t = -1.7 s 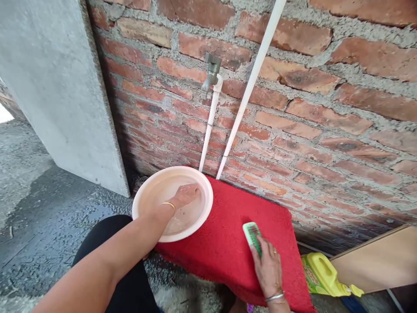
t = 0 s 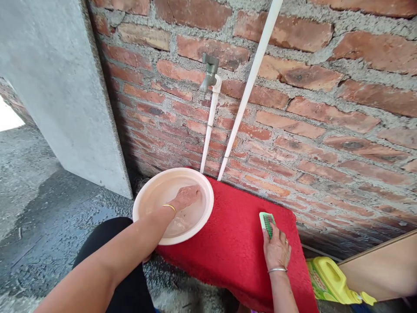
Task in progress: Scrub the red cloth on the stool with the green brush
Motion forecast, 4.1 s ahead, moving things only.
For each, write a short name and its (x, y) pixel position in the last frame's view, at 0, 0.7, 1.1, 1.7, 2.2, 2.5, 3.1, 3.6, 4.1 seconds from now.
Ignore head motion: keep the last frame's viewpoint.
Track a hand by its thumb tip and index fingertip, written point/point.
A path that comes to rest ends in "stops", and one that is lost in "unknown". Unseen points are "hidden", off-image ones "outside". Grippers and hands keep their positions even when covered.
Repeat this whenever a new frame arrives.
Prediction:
green scrub brush: (268, 226) (228, 217) (262, 221) (233, 210) (274, 221) (279, 234) (234, 234) (275, 235) (272, 236)
right hand: (266, 229)/(270, 224) (231, 226)/(230, 216) (260, 224)/(265, 219) (235, 215)/(234, 208) (273, 226)/(278, 221) (278, 240)/(282, 235) (237, 244)/(235, 235) (275, 238)/(278, 233) (272, 241)/(274, 235)

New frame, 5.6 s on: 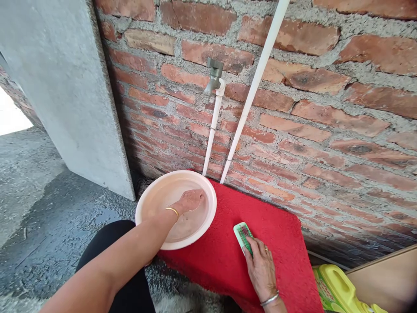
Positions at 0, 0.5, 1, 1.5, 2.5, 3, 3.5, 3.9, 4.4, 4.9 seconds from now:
green scrub brush: (244, 237) (291, 247) (239, 239) (270, 239) (263, 234) (243, 227) (270, 233) (242, 233) (274, 236) (241, 237)
right hand: (246, 248)/(246, 238) (288, 248)/(293, 244) (242, 250)/(241, 239) (269, 245)/(271, 238) (261, 242)/(263, 234) (244, 236)/(244, 227) (269, 238)/(272, 232) (243, 242)/(243, 232) (272, 241)/(276, 235) (242, 247)/(241, 237)

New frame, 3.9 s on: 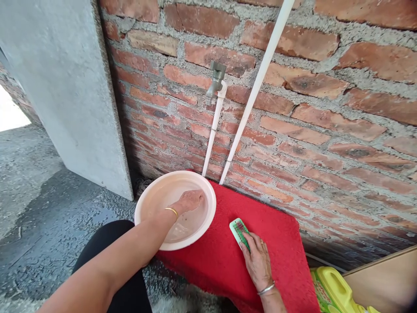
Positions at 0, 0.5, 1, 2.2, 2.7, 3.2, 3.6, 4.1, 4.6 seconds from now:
green scrub brush: (240, 234) (273, 238) (240, 238) (247, 234) (248, 235) (268, 238) (263, 239) (258, 237) (246, 237)
right hand: (242, 243)/(242, 234) (271, 243)/(275, 236) (241, 249)/(240, 238) (246, 243)/(248, 233) (247, 243)/(249, 233) (267, 244)/(270, 237) (262, 247)/(264, 239) (258, 246)/(259, 237) (249, 246)/(249, 237)

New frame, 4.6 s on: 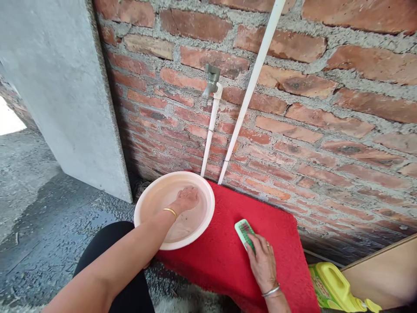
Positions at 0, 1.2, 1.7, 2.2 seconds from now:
green scrub brush: (246, 235) (236, 234) stops
right hand: (248, 244)/(248, 235) (239, 242)/(237, 233) stops

